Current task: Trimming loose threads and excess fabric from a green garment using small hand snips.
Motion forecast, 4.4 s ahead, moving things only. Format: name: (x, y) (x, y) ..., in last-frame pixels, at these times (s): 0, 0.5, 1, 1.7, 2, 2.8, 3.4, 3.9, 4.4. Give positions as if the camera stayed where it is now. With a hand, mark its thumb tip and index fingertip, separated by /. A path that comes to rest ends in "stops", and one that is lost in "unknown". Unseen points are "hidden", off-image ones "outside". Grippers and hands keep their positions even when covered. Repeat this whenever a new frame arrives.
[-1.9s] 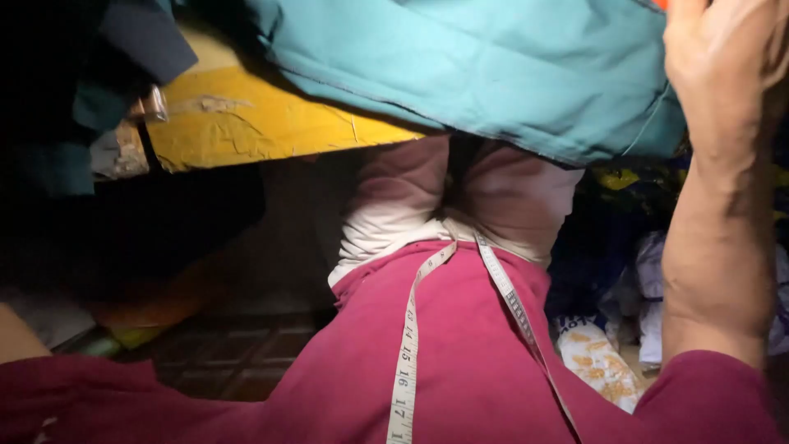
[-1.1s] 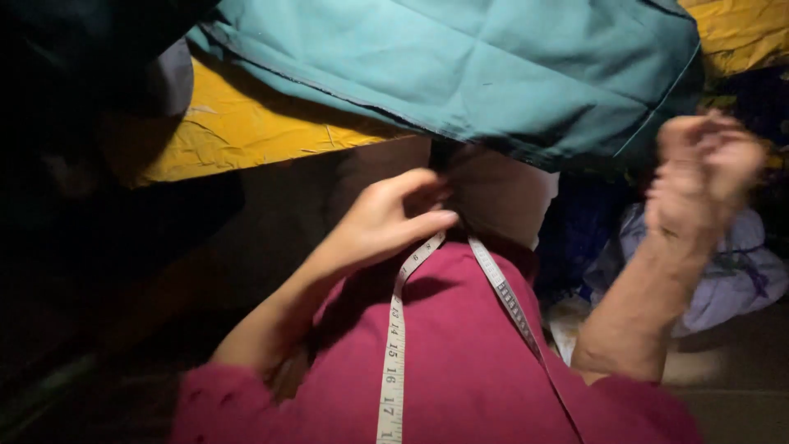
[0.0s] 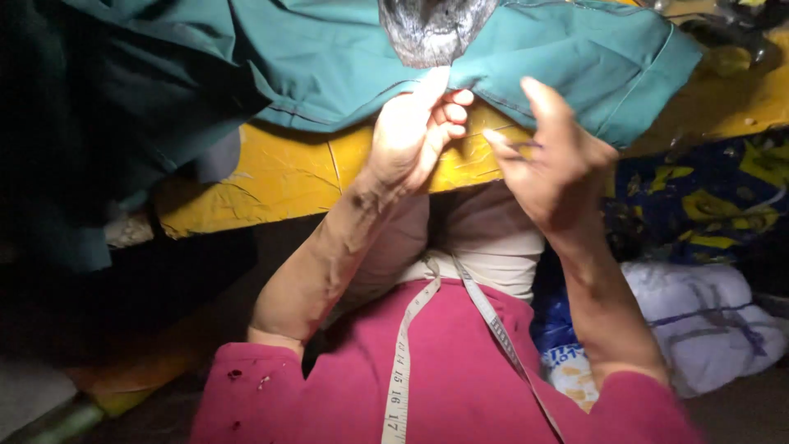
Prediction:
teal green garment: (382, 68) (361, 43) (357, 38) (351, 40) (351, 41) stops
small blue-handled thread snips: (528, 146) (544, 79) (471, 80) (470, 82) (472, 83) (467, 73) (460, 63) (480, 80) (476, 80)
left hand: (440, 74)/(458, 90) (451, 59)/(459, 72) (443, 60)/(433, 96) (445, 65)/(443, 93) (446, 64)/(442, 94) (445, 59)/(446, 78) (448, 60)/(450, 87) (449, 62)/(449, 91) (447, 60)/(447, 83)
right hand: (504, 121)/(534, 86) (513, 81)/(525, 73) (457, 72)/(468, 84) (459, 70)/(474, 85) (461, 69)/(472, 83) (458, 66)/(466, 74) (471, 66)/(471, 92) (470, 70)/(482, 96) (465, 70)/(477, 83)

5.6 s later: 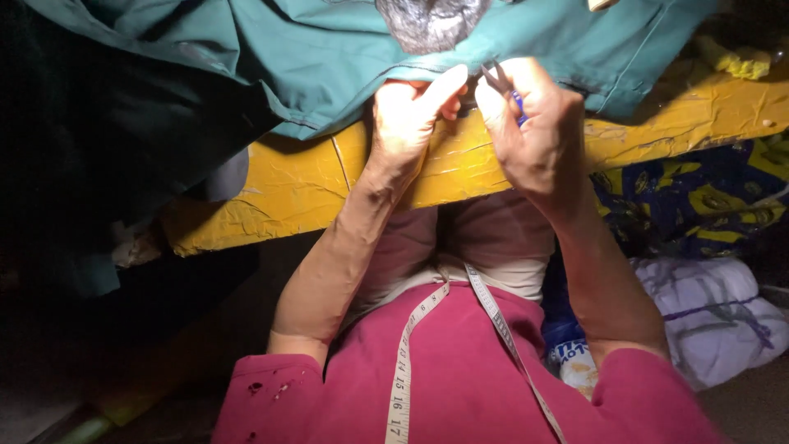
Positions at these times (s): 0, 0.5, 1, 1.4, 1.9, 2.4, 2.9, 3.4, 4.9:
small blue-handled thread snips: (507, 91) (485, 82) (476, 75) (484, 86) (495, 81) (487, 84) (493, 79) (489, 88) (469, 79)
left hand: (464, 70)/(465, 95) (459, 72)/(444, 120) (459, 71)/(454, 109) (462, 72)/(453, 117) (462, 74)/(459, 107) (460, 72)/(457, 105) (460, 72)/(456, 107) (461, 71)/(455, 111) (464, 83)/(459, 103)
right hand: (491, 83)/(487, 93) (475, 79)/(486, 94) (477, 74)/(485, 96) (476, 78)/(484, 90) (483, 77)/(491, 93) (478, 80)/(493, 99) (479, 71)/(491, 96) (477, 78)/(497, 108) (463, 80)/(494, 81)

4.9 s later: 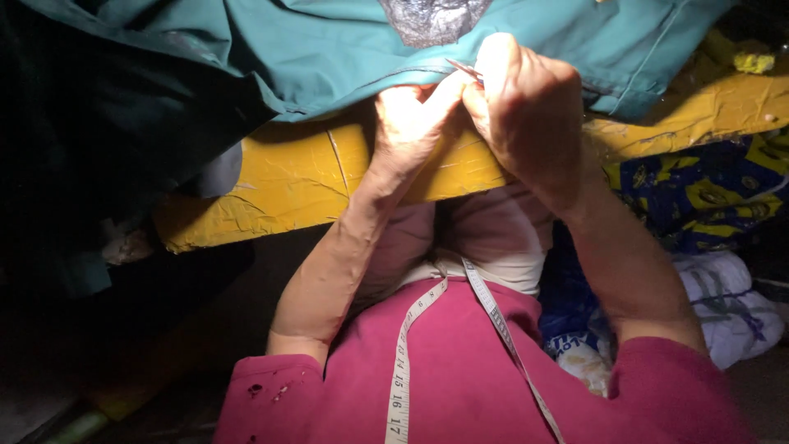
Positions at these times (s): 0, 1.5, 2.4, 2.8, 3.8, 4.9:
small blue-handled thread snips: (471, 72) (537, 79) (509, 87) (504, 83) (511, 84) (504, 88)
left hand: (466, 76)/(461, 97) (484, 68)/(457, 103) (479, 65)/(457, 100) (479, 62)/(451, 105) (475, 67)/(448, 113) (476, 63)/(447, 114)
right hand: (465, 72)/(497, 74) (518, 66)/(517, 92) (492, 80)/(503, 97) (489, 75)/(499, 91) (497, 74)/(504, 90) (489, 74)/(498, 94)

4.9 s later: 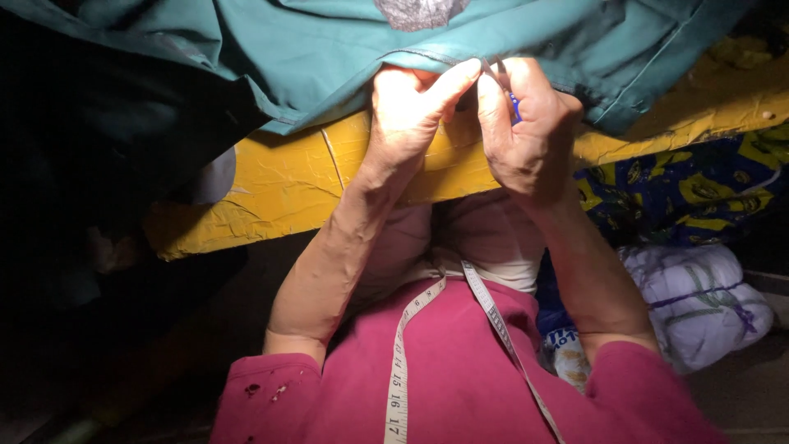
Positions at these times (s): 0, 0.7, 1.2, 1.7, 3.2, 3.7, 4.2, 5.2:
teal green garment: (357, 49) (360, 47) (359, 47) (358, 47) (359, 46) (373, 49) (418, 70) (439, 81)
small blue-handled thread snips: (505, 89) (502, 65) (496, 77) (513, 66) (526, 95) (497, 87) (545, 123) (530, 107)
left hand: (477, 63)/(447, 115) (479, 70)/(465, 87) (476, 66)/(455, 102) (476, 70)/(450, 114) (473, 69)/(452, 115) (478, 88)/(474, 103) (490, 115)/(480, 160) (464, 99)/(475, 151)
right hand: (490, 74)/(499, 95) (496, 69)/(507, 95) (488, 77)/(503, 97) (501, 64)/(509, 86) (501, 72)/(507, 60) (503, 89)/(512, 88) (523, 133)/(521, 138) (538, 91)/(536, 98)

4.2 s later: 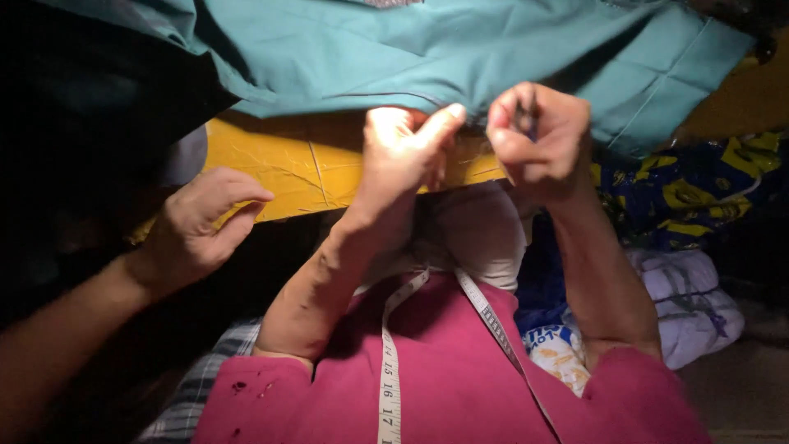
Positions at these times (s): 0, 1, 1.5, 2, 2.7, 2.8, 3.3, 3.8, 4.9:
teal green garment: (394, 59) (416, 72) (409, 101) (409, 128) (413, 129) (414, 125) (428, 90) (422, 119) (413, 136)
small blue-handled thread snips: (523, 121) (509, 104) (503, 96) (502, 118) (511, 65) (511, 62) (514, 158) (497, 142) (496, 140)
left hand: (467, 110)/(456, 155) (438, 91)/(452, 147) (422, 175)/(414, 157) (443, 208)/(446, 197) (446, 176)/(449, 162) (455, 174)/(454, 164) (456, 112)/(457, 100) (452, 111)/(459, 88) (443, 121)/(444, 120)
right hand: (501, 130)/(498, 136) (517, 87)/(514, 94) (478, 120)/(496, 73) (460, 132)/(490, 93) (490, 60)/(507, 57) (488, 54)/(511, 54) (498, 150)/(485, 152) (466, 122)/(485, 141) (468, 125)/(481, 142)

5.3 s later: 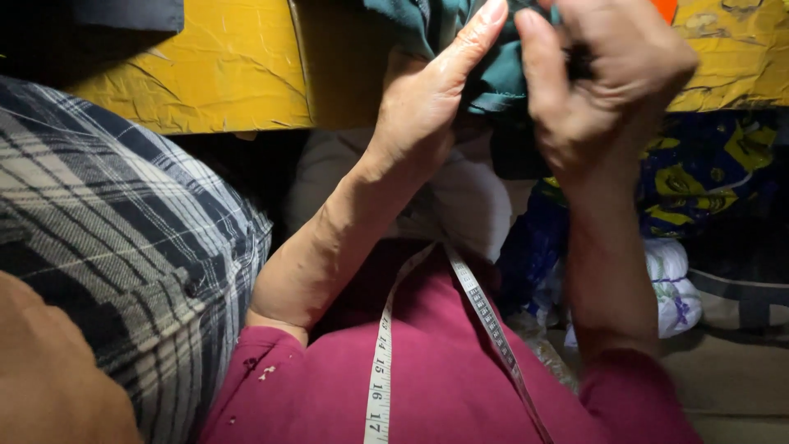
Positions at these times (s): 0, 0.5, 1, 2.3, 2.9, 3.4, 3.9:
teal green garment: (450, 27) (458, 20) (501, 33) (544, 10) outside outside outside
small blue-handled thread snips: (574, 59) (569, 46) hidden (681, 56) (716, 68) (590, 3) (577, 42)
left hand: (501, 17)/outside (506, 37)/(502, 15) (488, 40)/(489, 14) (496, 37)/(499, 87) outside/(518, 35) (518, 5)/(508, 48) (520, 12)/(516, 44)
right hand: (530, 11)/(557, 49) (519, 32)/(559, 80) outside (607, 57)/(593, 43) (665, 12)/(671, 14) (536, 10)/(537, 2) (550, 23)/(551, 42)

